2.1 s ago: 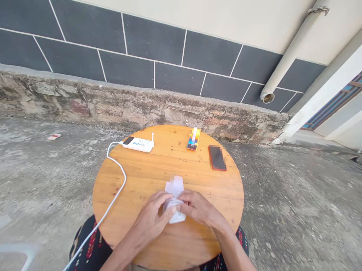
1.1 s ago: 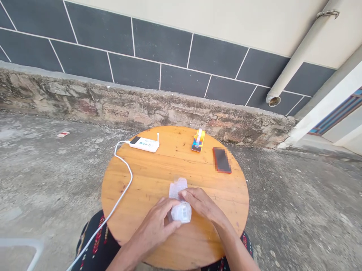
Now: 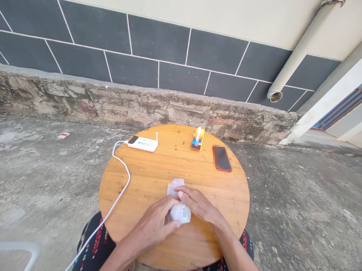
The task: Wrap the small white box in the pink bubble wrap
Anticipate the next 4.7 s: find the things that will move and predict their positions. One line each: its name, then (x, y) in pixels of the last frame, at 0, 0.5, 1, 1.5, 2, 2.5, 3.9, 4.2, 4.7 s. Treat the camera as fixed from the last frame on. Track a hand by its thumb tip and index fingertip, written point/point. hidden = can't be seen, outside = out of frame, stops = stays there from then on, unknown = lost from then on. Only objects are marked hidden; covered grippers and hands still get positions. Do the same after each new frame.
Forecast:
right hand: (180, 193)/(173, 192) (187, 189)/(182, 197) (183, 192)/(178, 203) (182, 193)/(175, 198) (188, 197)/(182, 190) (181, 220)/(176, 200) (186, 207)/(181, 205) (183, 194)/(175, 197) (178, 195)/(175, 199)

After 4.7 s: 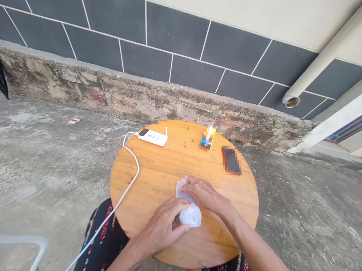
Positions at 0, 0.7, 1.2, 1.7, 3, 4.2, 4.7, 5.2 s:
small white box: (190, 215) (191, 215) (191, 215) (191, 213) (190, 201) (185, 203) stops
left hand: (186, 226)/(193, 210) (187, 226)/(194, 209) (188, 225)/(195, 210) (188, 223)/(195, 209) (189, 198)/(193, 197) (181, 206)/(182, 195) stops
right hand: (187, 193)/(183, 196) (191, 194)/(185, 199) (188, 195)/(182, 200) (192, 192)/(182, 197) (192, 204)/(184, 195) (193, 193)/(188, 201) (195, 198)/(189, 196) (189, 189)/(188, 190)

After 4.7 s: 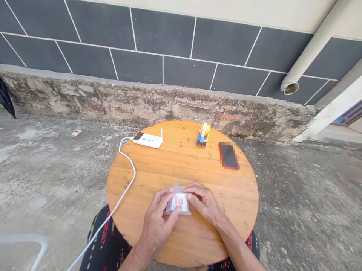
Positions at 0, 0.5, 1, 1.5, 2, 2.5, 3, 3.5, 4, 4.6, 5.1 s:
right hand: (188, 196)/(182, 195) (185, 188)/(184, 188) (186, 189)/(185, 192) (180, 185)/(188, 193) (178, 185)/(183, 194) (178, 185)/(184, 194) (180, 188)/(180, 192) (183, 188)/(182, 192) (183, 188)/(181, 193) (183, 192)/(182, 198) (186, 197)/(180, 201)

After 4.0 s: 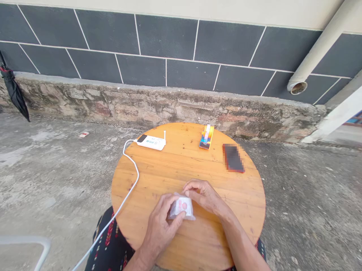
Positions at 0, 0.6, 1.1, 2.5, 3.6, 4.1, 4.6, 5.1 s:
left hand: (181, 211)/(181, 200) (181, 210)/(181, 200) (180, 210)/(180, 198) (180, 211)/(180, 198) (179, 211)/(178, 197) (179, 213)/(181, 199) (180, 215)/(181, 202) (180, 217)/(182, 208)
right hand: (186, 192)/(185, 197) (187, 196)/(185, 202) (189, 200)/(183, 205) (188, 197)/(182, 199) (192, 195)/(186, 194) (191, 196)/(187, 196) (184, 221)/(183, 196) (185, 231)/(182, 202)

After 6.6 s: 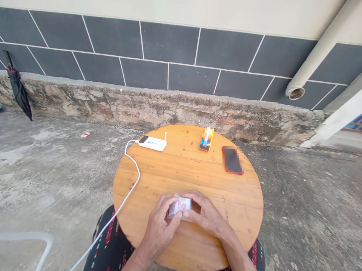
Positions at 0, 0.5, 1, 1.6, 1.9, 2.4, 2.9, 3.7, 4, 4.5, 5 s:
right hand: (184, 215)/(180, 199) (183, 214)/(181, 199) (183, 214)/(181, 199) (182, 221)/(181, 200) stops

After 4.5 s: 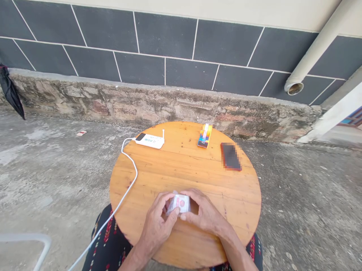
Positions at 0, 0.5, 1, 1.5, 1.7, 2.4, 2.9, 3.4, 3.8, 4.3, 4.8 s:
small white box: (181, 203) (181, 203) (180, 203) (181, 203) (181, 203) (182, 203) (186, 198) (187, 198) (184, 199) stops
pink bubble wrap: (179, 204) (179, 204) (179, 204) (179, 204) (180, 204) (179, 203) (182, 199) (183, 197) (181, 198) (181, 198) (180, 201)
left hand: (176, 208)/(177, 197) (176, 208)/(176, 196) (175, 208)/(176, 197) (176, 208)/(176, 195) (177, 208)/(178, 196) (166, 204)/(171, 196) (166, 206)/(172, 204) (171, 210)/(176, 204) (171, 211)/(176, 207) (174, 203)/(173, 192) (176, 203)/(177, 196)
right hand: (180, 218)/(179, 196) (180, 218)/(179, 196) (180, 218)/(179, 195) (181, 219)/(179, 195) (180, 219)/(179, 196) (182, 218)/(180, 193) (186, 209)/(184, 189) (187, 207)/(186, 188) (186, 210)/(182, 190) (185, 209)/(186, 186) (186, 203)/(184, 192)

